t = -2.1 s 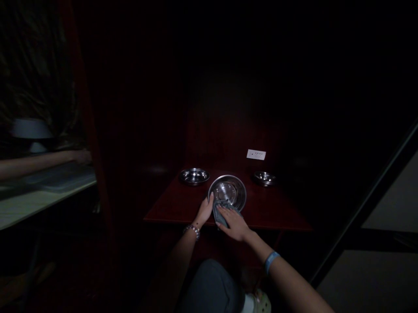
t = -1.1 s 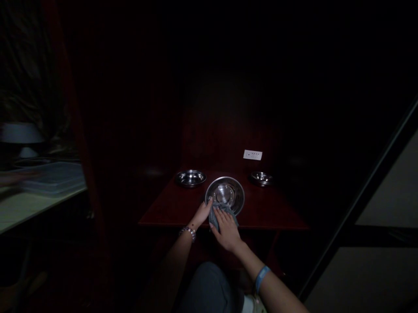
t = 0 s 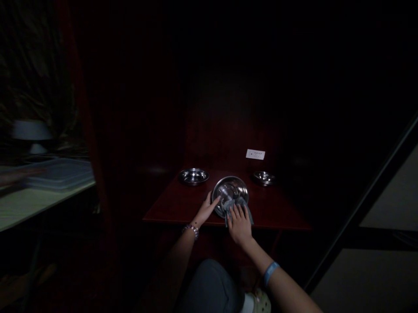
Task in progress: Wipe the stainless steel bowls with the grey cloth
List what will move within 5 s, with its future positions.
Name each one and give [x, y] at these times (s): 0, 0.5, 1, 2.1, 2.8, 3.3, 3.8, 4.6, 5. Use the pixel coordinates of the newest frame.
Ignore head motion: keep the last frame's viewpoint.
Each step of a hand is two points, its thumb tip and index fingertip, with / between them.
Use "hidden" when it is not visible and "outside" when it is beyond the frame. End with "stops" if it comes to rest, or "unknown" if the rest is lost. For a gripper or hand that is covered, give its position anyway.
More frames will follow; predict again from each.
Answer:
grey cloth: [238, 210] [226, 212] [239, 207] [223, 217] [237, 210] [228, 212] [226, 213] [238, 208] [229, 210]
right hand: [228, 217]/[228, 207] [217, 219]/[218, 208] [232, 214]/[232, 204] [220, 229]/[218, 213] [229, 220]/[229, 209] [219, 218]/[224, 206] [219, 225]/[219, 209] [232, 217]/[229, 208] [222, 217]/[223, 208]

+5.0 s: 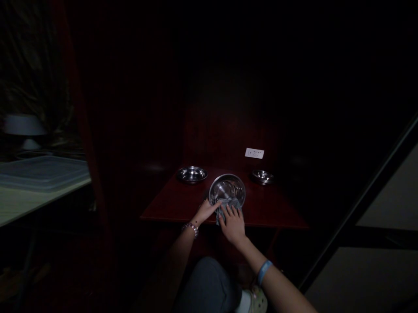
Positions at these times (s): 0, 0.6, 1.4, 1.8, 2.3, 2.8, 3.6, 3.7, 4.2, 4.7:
grey cloth: [228, 209] [224, 212] [233, 179] [241, 191] [229, 212] [229, 209] [235, 203] [234, 204] [232, 209] [237, 199]
left hand: [222, 201]/[219, 194] [215, 195]/[214, 189] stops
right hand: [221, 215]/[221, 206] [220, 223]/[218, 209] [237, 192]/[223, 189] [239, 204]/[233, 194] [225, 219]/[220, 211] [238, 203]/[227, 207] [245, 205]/[245, 196] [245, 206]/[244, 194] [232, 223]/[229, 208] [239, 212]/[236, 201]

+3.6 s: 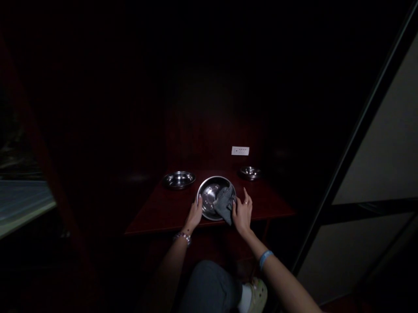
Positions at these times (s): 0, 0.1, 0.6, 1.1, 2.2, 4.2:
grey cloth: [225, 203] [225, 204] [223, 209] [227, 198] [214, 209] [233, 204]
right hand: [235, 203]/[235, 194] [235, 204]/[233, 192] [224, 222]/[220, 208] [230, 211]/[226, 200] [220, 207]/[215, 208] [242, 193]/[233, 198]

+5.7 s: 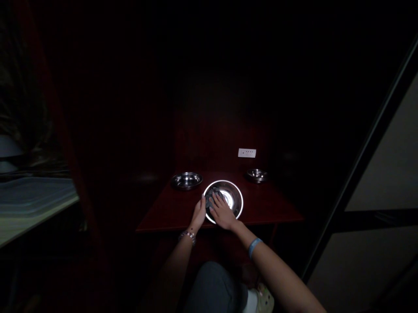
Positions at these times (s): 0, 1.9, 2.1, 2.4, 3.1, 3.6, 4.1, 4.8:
grey cloth: [214, 202] [210, 209] [216, 212] [236, 190] [208, 204] [230, 211] [234, 176] [216, 189]
right hand: [211, 210]/[209, 199] [211, 222]/[206, 213] [225, 209]/[214, 207] [241, 193]/[235, 187] [205, 206]/[202, 200] [231, 219]/[227, 215] [242, 172]/[235, 176] [228, 196]/[216, 195]

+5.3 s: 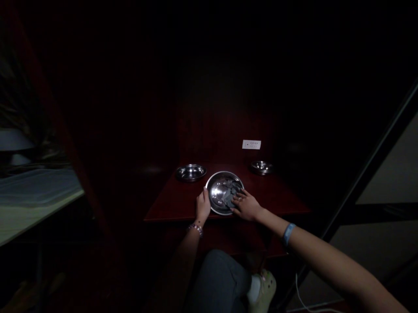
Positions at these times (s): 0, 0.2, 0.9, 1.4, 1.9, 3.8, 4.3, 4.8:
large stainless steel bowl: [225, 192] [225, 192] [222, 184] [219, 188] [217, 194] [219, 197] stops
grey cloth: [233, 197] [223, 205] [220, 197] [241, 192] [242, 188] [209, 196] [228, 206] [228, 188]
left hand: [206, 190]/[213, 196] [206, 189]/[213, 196] [196, 186]/[207, 184] [197, 186]/[205, 183] [197, 186]/[203, 189] [200, 187]/[205, 193] [202, 186]/[208, 191] [203, 187]/[208, 190]
right hand: [230, 211]/[229, 203] [221, 224]/[218, 209] [224, 206]/[215, 200] [237, 185]/[232, 182] [237, 191]/[236, 186] [206, 220]/[199, 205] [228, 225]/[220, 212] [228, 195]/[225, 181]

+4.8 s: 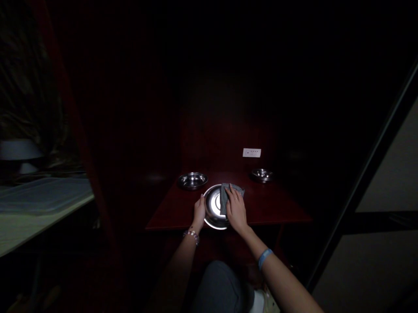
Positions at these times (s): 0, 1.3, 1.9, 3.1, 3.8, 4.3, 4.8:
grey cloth: [229, 196] [226, 192] [223, 193] [218, 215] [228, 196] [221, 198] [213, 208]
right hand: [229, 202]/[226, 189] [210, 216]/[208, 195] [227, 197]/[231, 180] [214, 227]/[208, 211] [228, 193]/[230, 186] [211, 192]/[214, 189] [206, 219]/[203, 204]

